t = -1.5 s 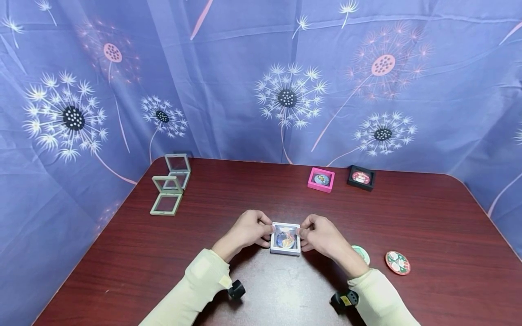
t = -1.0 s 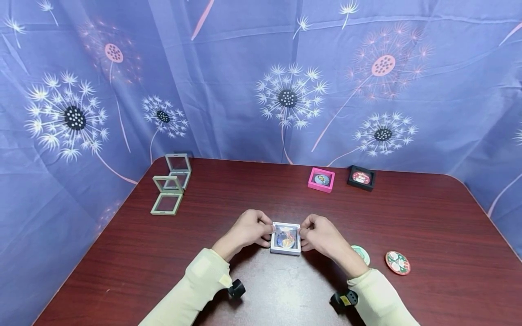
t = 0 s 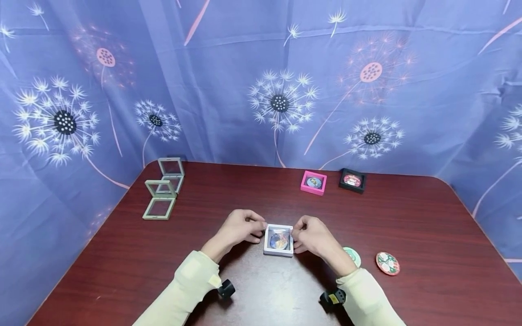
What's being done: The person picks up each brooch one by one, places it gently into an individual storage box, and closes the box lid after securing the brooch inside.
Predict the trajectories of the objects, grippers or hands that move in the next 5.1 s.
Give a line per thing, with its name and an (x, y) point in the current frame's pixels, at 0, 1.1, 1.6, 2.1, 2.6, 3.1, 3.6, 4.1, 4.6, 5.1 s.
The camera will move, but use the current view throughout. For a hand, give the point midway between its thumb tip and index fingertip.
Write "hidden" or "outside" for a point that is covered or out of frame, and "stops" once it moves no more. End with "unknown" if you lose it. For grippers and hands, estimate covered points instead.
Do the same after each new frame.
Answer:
white display box with brooch inside: (279, 240) (277, 225) (277, 219) (277, 215) (277, 212) (277, 208) (277, 206) (277, 202) stops
left hand: (268, 224) (210, 185) (200, 180) (187, 177) (174, 176) (161, 180) (157, 181) (154, 182) (157, 185) (159, 187)
right hand: (295, 233) (293, 220) (292, 214) (293, 210) (293, 207) (293, 203) (293, 201) (292, 199) stops

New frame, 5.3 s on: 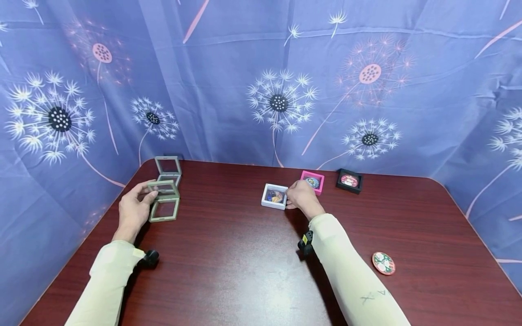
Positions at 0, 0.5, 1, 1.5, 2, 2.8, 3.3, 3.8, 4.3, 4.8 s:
white display box with brooch inside: (275, 197) (275, 193) (275, 191) (275, 190) (276, 189) (273, 185) (273, 184) stops
green hinged display box: (164, 202) (169, 204) (178, 205) (185, 207) (193, 210) (201, 213) (207, 215) (213, 218) (221, 224) (226, 226)
left hand: (157, 186) (163, 187) (173, 189) (180, 191) (188, 193) (197, 195) (204, 197) (210, 200) (219, 205) (224, 207)
right hand: (290, 194) (291, 191) (290, 190) (291, 189) (291, 188) (289, 187) (288, 185) (288, 182) stops

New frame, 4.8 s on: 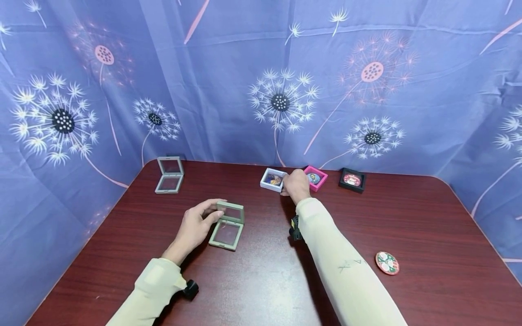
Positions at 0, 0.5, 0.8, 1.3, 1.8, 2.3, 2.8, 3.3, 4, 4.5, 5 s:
green hinged display box: (228, 226) (231, 228) (235, 228) (240, 229) (245, 229) (250, 230) (253, 230) (258, 229) (263, 229) (269, 230) (273, 230)
left hand: (226, 207) (230, 209) (233, 209) (239, 211) (243, 211) (246, 212) (249, 212) (253, 212) (259, 212) (264, 212) (268, 213)
right hand: (290, 180) (289, 189) (291, 192) (300, 198) (308, 205) (320, 211) (330, 219) (336, 230) (343, 245) (346, 250) (346, 251)

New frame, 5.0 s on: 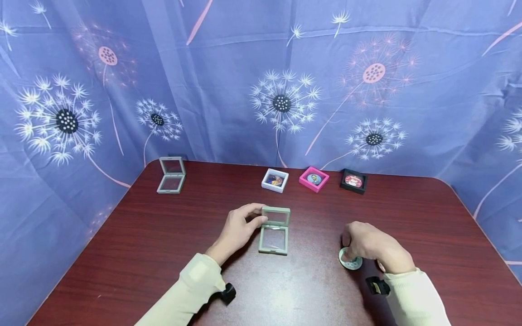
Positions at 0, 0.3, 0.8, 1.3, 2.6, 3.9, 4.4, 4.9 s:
green hinged display box: (274, 231) (275, 231) (274, 231) (277, 231) (291, 233) stops
round mint-green brooch: (350, 259) (350, 259) (348, 258) (338, 249) (302, 237) (294, 238) stops
left hand: (269, 213) (270, 214) (270, 214) (272, 214) (286, 215) stops
right hand: (347, 252) (349, 251) (349, 247) (342, 239) (308, 229) (302, 231) stops

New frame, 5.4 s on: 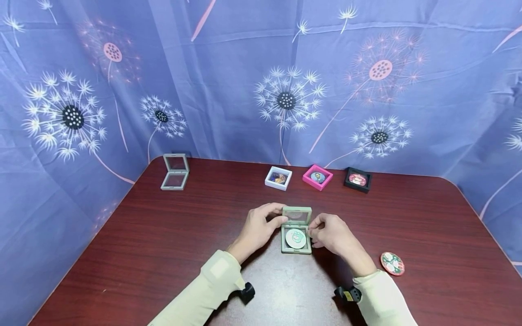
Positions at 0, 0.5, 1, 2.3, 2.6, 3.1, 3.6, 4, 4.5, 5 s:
left hand: (290, 214) (290, 214) (291, 213) (291, 217) (291, 220) (291, 229) (291, 235) (291, 239) (291, 242) (290, 244)

